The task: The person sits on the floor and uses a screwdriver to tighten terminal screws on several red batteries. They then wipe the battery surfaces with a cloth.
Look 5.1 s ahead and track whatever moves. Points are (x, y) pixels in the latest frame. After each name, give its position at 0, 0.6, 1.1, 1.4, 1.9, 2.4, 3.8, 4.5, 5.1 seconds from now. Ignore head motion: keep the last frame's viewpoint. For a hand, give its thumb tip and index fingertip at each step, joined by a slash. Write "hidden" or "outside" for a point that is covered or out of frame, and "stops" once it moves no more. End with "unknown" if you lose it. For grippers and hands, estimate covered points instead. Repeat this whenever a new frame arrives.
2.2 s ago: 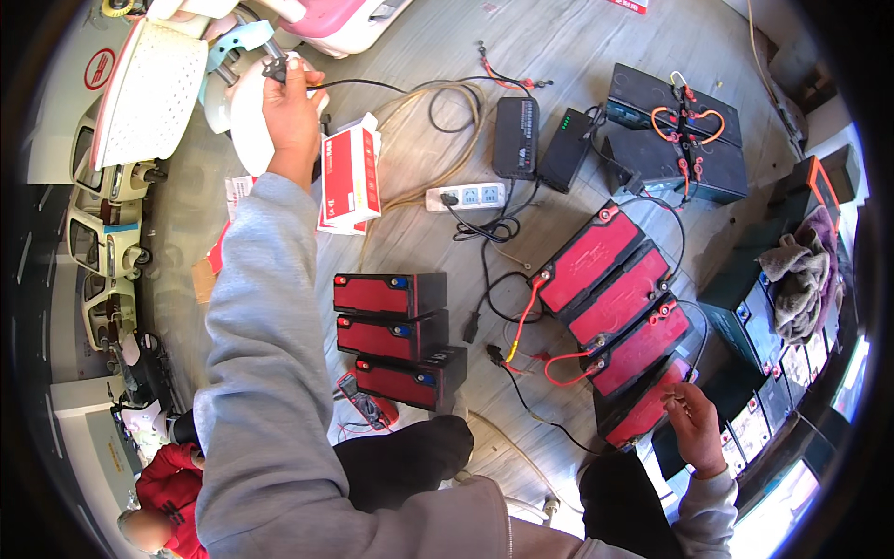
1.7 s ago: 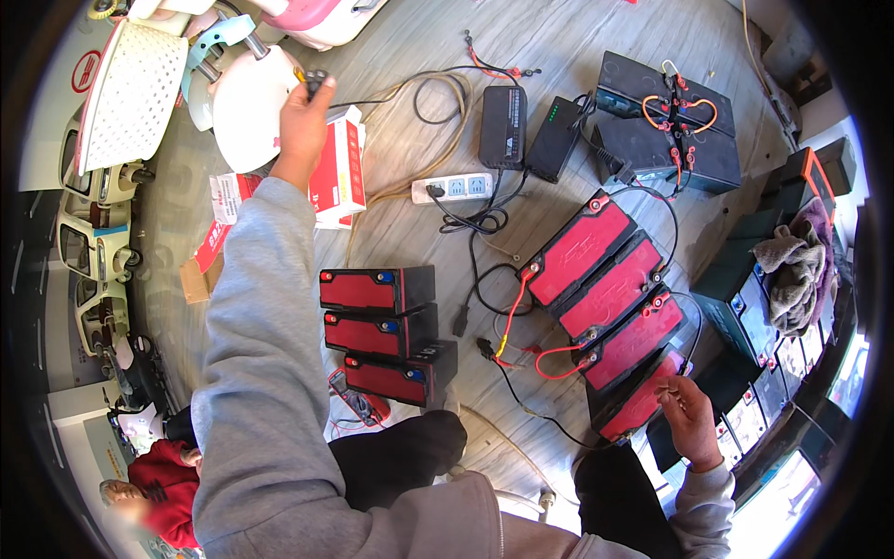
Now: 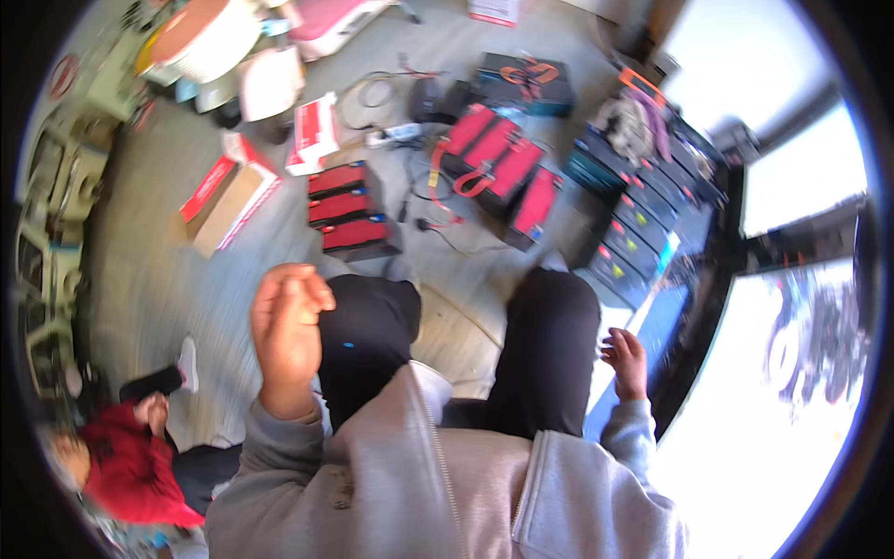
brown-handled screwdriver: hidden hidden hidden hidden (561, 231) (557, 228) (553, 218) (551, 216) (546, 211)
black battery lead with connector: (458, 250) (458, 250) (458, 250) (458, 250) (458, 250) (458, 250) (464, 252) (464, 285) (466, 290)
left hand: (284, 284)/(302, 268) (298, 269)/(317, 254) (396, 188)/(413, 182) (440, 186)/(455, 182) (433, 161)/(450, 162) (420, 156)/(437, 160) (531, 246)/(526, 235) (540, 254)/(536, 263) (544, 250)/(543, 268)
right hand: (616, 332)/(608, 329) (574, 368)/(573, 367) (565, 368)/(570, 355) (594, 361)/(600, 345) (566, 235)/(568, 229) (562, 232)/(564, 227) (557, 214)/(574, 212) (559, 223)/(570, 210) (557, 212)/(562, 197)

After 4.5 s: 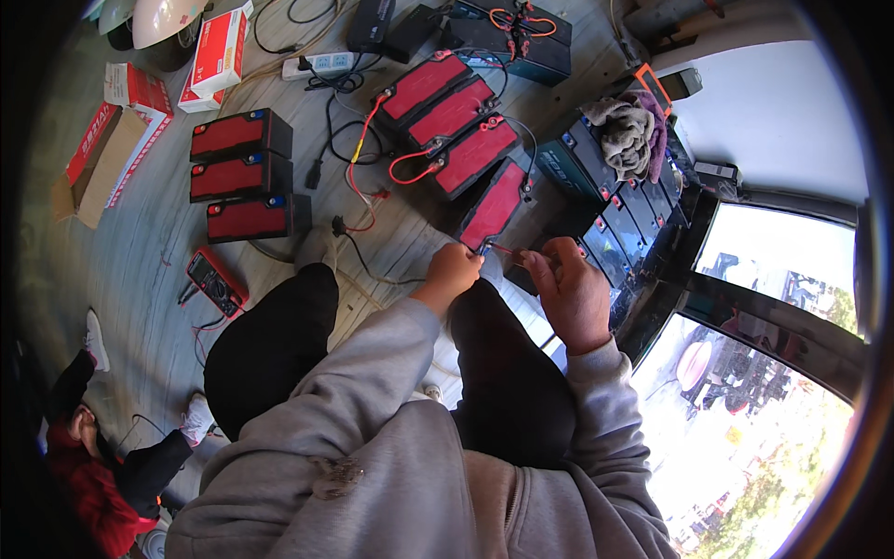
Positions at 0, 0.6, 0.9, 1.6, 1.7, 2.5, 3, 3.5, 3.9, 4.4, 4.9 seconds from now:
black battery lead with connector: (384, 281) (386, 286) (391, 283) (386, 257) (388, 257) stops
left hand: (482, 257)/(474, 265) (487, 251)/(481, 269) (486, 250)/(480, 268) (484, 254)/(470, 243) (491, 255)/(485, 242) (488, 247)/(489, 240) (489, 248)/(491, 241) (489, 247)/(491, 241) (490, 246)/(492, 241) (491, 246)/(493, 241) (497, 248)/(497, 245)

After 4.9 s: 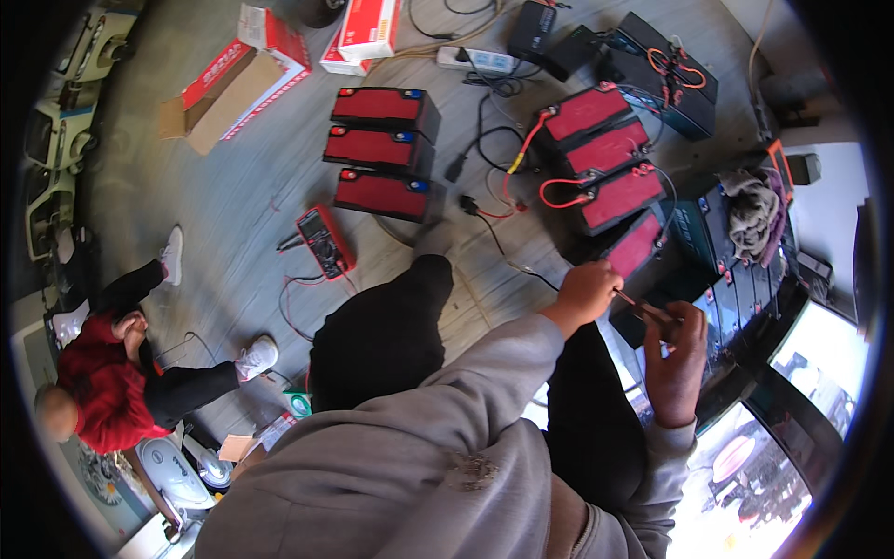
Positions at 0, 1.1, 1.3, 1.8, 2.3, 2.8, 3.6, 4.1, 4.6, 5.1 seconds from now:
left hand: (614, 291)/(615, 289) (614, 292)/(615, 288) (614, 291)/(615, 288) (614, 291)/(616, 288) (614, 291)/(616, 289) (615, 292)/(616, 289) (614, 292)/(615, 289) (612, 290)/(614, 284) (648, 183)/(640, 147) (330, 203)/(334, 193)
right hand: (655, 327)/(671, 310) (660, 328)/(676, 309) (659, 324)/(675, 310) (665, 320)/(675, 311) (664, 321)/(676, 312) (675, 318)/(684, 319) (664, 318)/(678, 313) (654, 331)/(676, 319) (661, 305)/(670, 303) (679, 303)/(680, 304)

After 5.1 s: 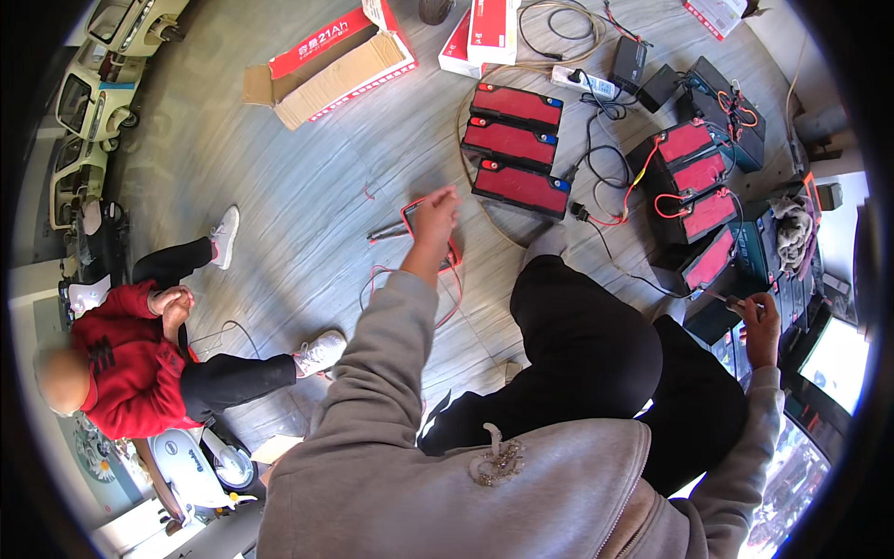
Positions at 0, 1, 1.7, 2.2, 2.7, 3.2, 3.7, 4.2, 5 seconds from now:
brown-handled screwdriver: (735, 303) (737, 309) (737, 309) (729, 304) (738, 306) (736, 309) (749, 305) (753, 228) (729, 219)
left hand: (453, 192)/(455, 184) (477, 195)/(475, 189) (476, 194)/(473, 188) (551, 168)/(551, 160) (682, 292)/(685, 280) (684, 297)/(686, 292) (688, 296)/(688, 289) (663, 239)/(661, 239) (658, 230)/(673, 215)
right hand: (749, 300)/(749, 301) (756, 306)/(754, 308) (755, 305)/(753, 307) (737, 310)/(747, 301) (738, 312)/(751, 307) (736, 331)/(746, 317) (753, 324)/(767, 307) (759, 245)/(770, 234) (731, 227)/(742, 221)

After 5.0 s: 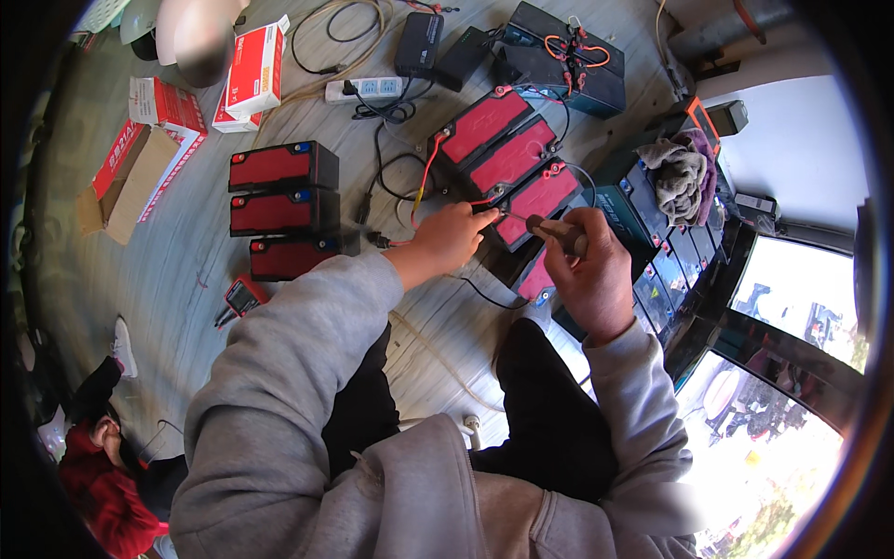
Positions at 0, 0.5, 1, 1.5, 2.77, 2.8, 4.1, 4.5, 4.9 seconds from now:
brown-handled screwdriver: (545, 228) (537, 205) (524, 203) (532, 204) (539, 215) stops
left hand: (477, 240)/(494, 214) (485, 232)/(491, 213) (489, 231)/(476, 225) (486, 228)/(475, 225) (500, 215)/(500, 209) stops
right hand: (549, 239)/(569, 223) (531, 205)/(555, 196) (507, 175)/(512, 197) (522, 183)/(544, 183) (547, 213)/(568, 203) (546, 213)/(567, 201) (556, 222)/(570, 201) (544, 230)/(553, 200) (541, 227)/(557, 200)

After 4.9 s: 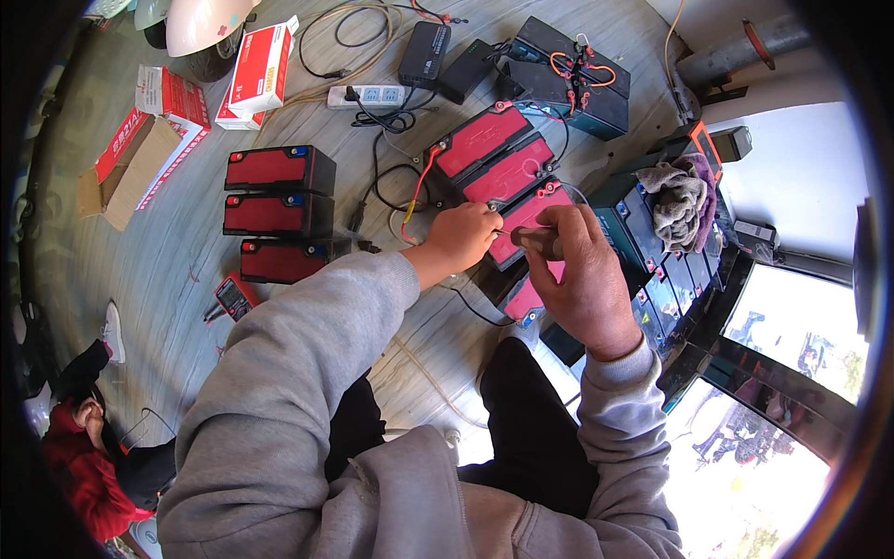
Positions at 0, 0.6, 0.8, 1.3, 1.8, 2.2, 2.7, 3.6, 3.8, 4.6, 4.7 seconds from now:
brown-handled screwdriver: (529, 239) (535, 238) (531, 234) (535, 236) (564, 225) (545, 218) (532, 213) hidden hidden hidden hidden
short red jumper wire: hidden hidden hidden hidden hidden (446, 246) (483, 241) (476, 251) (475, 251) hidden hidden
left hand: (493, 232)/(495, 227) (492, 232)/(494, 226) (492, 232)/(494, 226) (492, 232)/(494, 226) (496, 234)/(492, 228) (464, 196)/(468, 201) (497, 218)/(506, 204) (500, 209)/(503, 198) (498, 211)/(501, 197) (465, 190)/(469, 169) (467, 184)/(466, 162)
right hand: (528, 248)/(547, 221) (538, 249)/(559, 222) (529, 247)/(546, 217) (535, 254)/(542, 221) (582, 240)/(592, 218) (562, 230)/(575, 211) (531, 220)/(550, 207) (513, 202)/(533, 193) (515, 204)/(533, 194) (491, 187)/(510, 166) (480, 191)/(503, 172)

